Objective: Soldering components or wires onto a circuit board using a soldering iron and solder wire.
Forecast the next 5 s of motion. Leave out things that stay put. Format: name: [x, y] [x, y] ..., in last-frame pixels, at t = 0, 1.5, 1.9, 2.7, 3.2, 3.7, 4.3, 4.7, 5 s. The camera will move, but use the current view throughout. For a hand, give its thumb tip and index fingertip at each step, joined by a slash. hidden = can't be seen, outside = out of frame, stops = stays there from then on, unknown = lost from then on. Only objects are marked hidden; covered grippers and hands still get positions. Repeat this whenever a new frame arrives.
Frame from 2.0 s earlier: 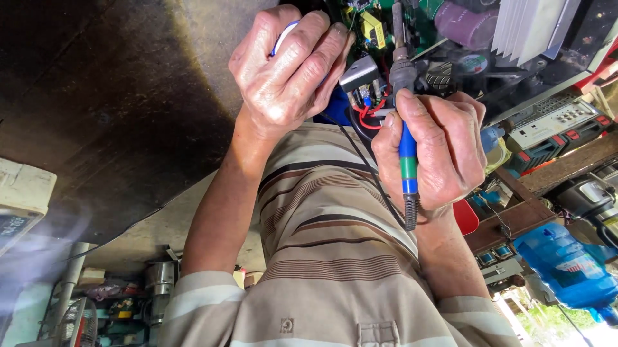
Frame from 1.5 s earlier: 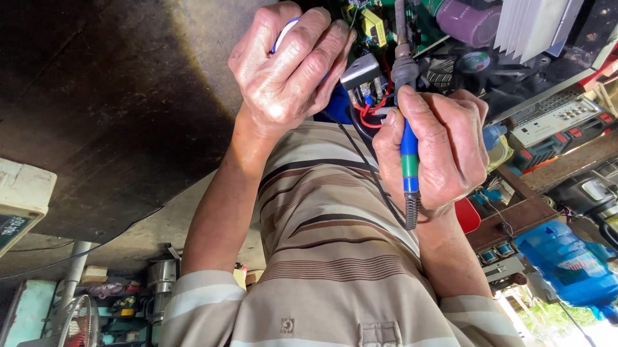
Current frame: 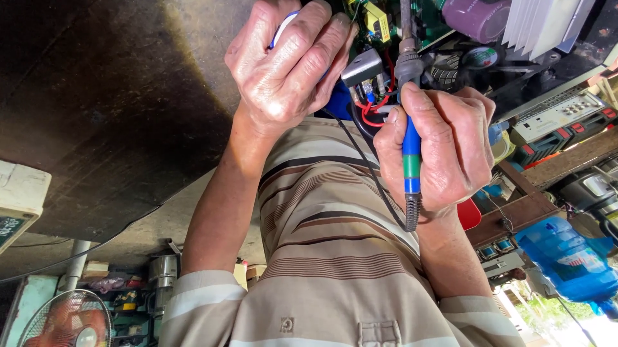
blue-handled soldering iron: [411, 109] [409, 110] [407, 111] [405, 112] [406, 109] [407, 110] [405, 108] [399, 130] [399, 126]
blue and white solder wire spool: [287, 32] [286, 29] [283, 30] [281, 28] [281, 29] [281, 29] [278, 33] [271, 35] [267, 33]
left hand: [349, 42]/[344, 22] [343, 44]/[342, 23] [342, 42]/[341, 22] [333, 48]/[339, 19] [335, 45]/[340, 22] [335, 44]/[339, 23] [332, 43]/[337, 24] [324, 39]/[335, 25] [317, 38]/[328, 24]
right hand: [399, 113]/[406, 89] [399, 110]/[408, 88] [398, 112]/[403, 92] [394, 115]/[403, 94] [394, 111]/[403, 90] [398, 112]/[404, 89] [402, 105]/[403, 87] [392, 129]/[398, 112] [395, 122]/[396, 109]

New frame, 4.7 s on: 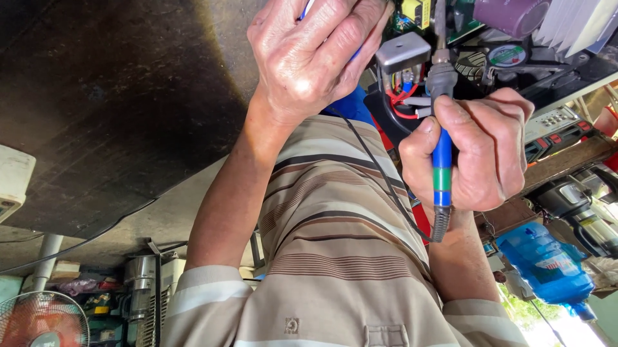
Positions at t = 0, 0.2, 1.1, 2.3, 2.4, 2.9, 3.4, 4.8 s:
blue-handled soldering iron: [442, 120] [441, 115] [445, 99] [445, 98] [447, 107] [445, 106] [446, 98] [488, 118]
right hand: [435, 118]/[440, 101] [437, 111]/[438, 98] [435, 102]/[443, 78] [434, 101]/[440, 77] [438, 107]/[443, 89] [442, 103]/[439, 90] [438, 99]/[443, 78] [469, 121]/[508, 121]

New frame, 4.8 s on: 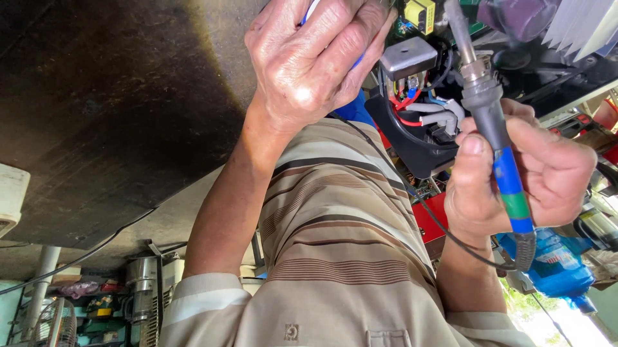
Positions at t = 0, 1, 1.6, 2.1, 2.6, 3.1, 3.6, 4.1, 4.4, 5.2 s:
blue-handled soldering iron: [492, 129] [472, 109] [467, 108] [465, 108] [468, 127] [543, 139] [508, 144] [467, 135] [469, 121] [474, 108]
blue and white solder wire spool: [313, 13] [317, 6] [332, 6] [357, 9] [305, 29] [344, 104] [381, 174] [359, 78] [342, 8] [351, 1]
left hand: [377, 17]/[383, 11] [380, 21]/[381, 9] [391, 1]/[388, 5] [394, 16]/[397, 23] [376, 33]/[365, 24] [430, 158]/[433, 148] [436, 158]/[437, 154] [407, 13]/[382, 24] [405, 14]/[394, 7] [410, 11]/[399, 6]
right hand: [473, 133]/[512, 132] [460, 102]/[477, 112] [458, 97]/[472, 109] [455, 98]/[468, 108] [456, 127]/[479, 133] [532, 155]/[533, 163] [478, 158]/[496, 162] [457, 150]/[479, 147] [462, 131]/[475, 114] [470, 116]/[479, 99]

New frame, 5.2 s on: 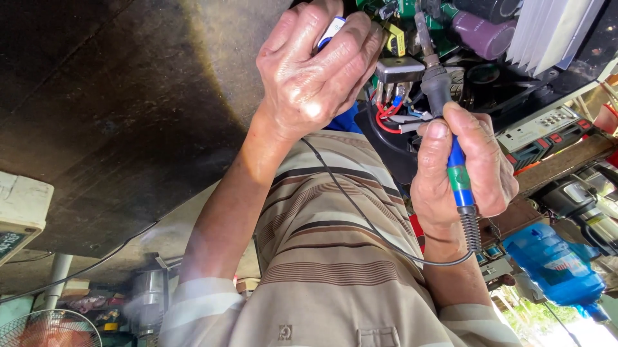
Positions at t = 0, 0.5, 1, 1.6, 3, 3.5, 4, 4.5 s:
blue-handled soldering iron: [445, 118] [444, 113] [443, 112] [447, 127] [575, 116] [569, 124] [543, 139] [457, 145]
blue and white solder wire spool: [330, 33] [330, 32] [331, 31] [320, 29] [277, 42] [254, 45] [257, 50] [259, 53]
left hand: [377, 41]/[372, 35] [375, 42]/[371, 34] [374, 39]/[372, 35] [376, 37]/[369, 29] outside [285, 1]/[231, 8] [280, 19]/[232, 18] [276, 22]/[239, 21]
right hand: [441, 125]/[449, 110] [438, 121]/[450, 105] [436, 120]/[449, 103] [442, 139]/[453, 121] [573, 172]/[566, 156] [563, 179]/[560, 142] [542, 179]/[529, 143] [454, 157]/[465, 132]

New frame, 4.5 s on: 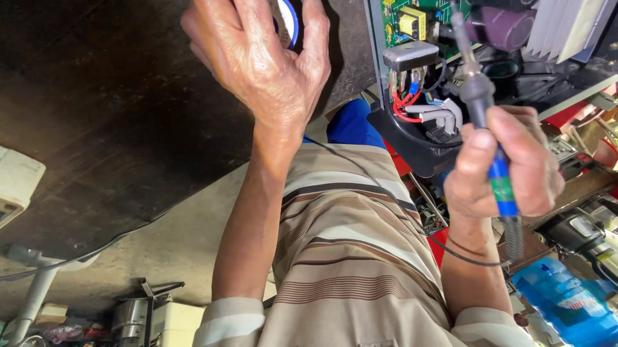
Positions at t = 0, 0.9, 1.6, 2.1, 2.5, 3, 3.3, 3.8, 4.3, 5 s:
blue-handled soldering iron: [487, 127] [466, 110] [467, 106] [465, 104] [464, 103] [449, 102] [451, 102] stops
right hand: [485, 139]/[495, 115] [459, 105]/[464, 85] [458, 102]/[468, 77] [457, 98]/[466, 76] [457, 96]/[466, 76] [442, 91]/[454, 80] [445, 93]/[455, 78] stops

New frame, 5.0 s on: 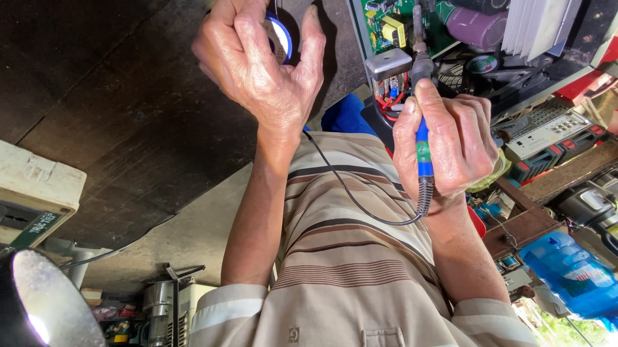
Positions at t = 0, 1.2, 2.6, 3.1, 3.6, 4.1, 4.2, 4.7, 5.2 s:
blue-handled soldering iron: [422, 104] [424, 110] [423, 104] [422, 104] [467, 108] [434, 112] [432, 110] [484, 113] outside
blue and white solder wire spool: [276, 38] [275, 38] [275, 38] [275, 38] [275, 36] [275, 37] [275, 36] [275, 34] [296, 27]
left hand: [306, 7]/[267, 1] [306, 3]/outside [306, 5]/[260, 0] [308, 5]/outside [307, 5]/outside [304, 4]/outside [306, 3]/outside outside outside
right hand: [417, 101]/[423, 83] [417, 108]/[423, 88] [417, 99]/[424, 82] [416, 97]/[423, 81] [459, 138]/[467, 120] [432, 113]/[433, 96] [430, 110]/[430, 94] [488, 142]/[488, 128] outside

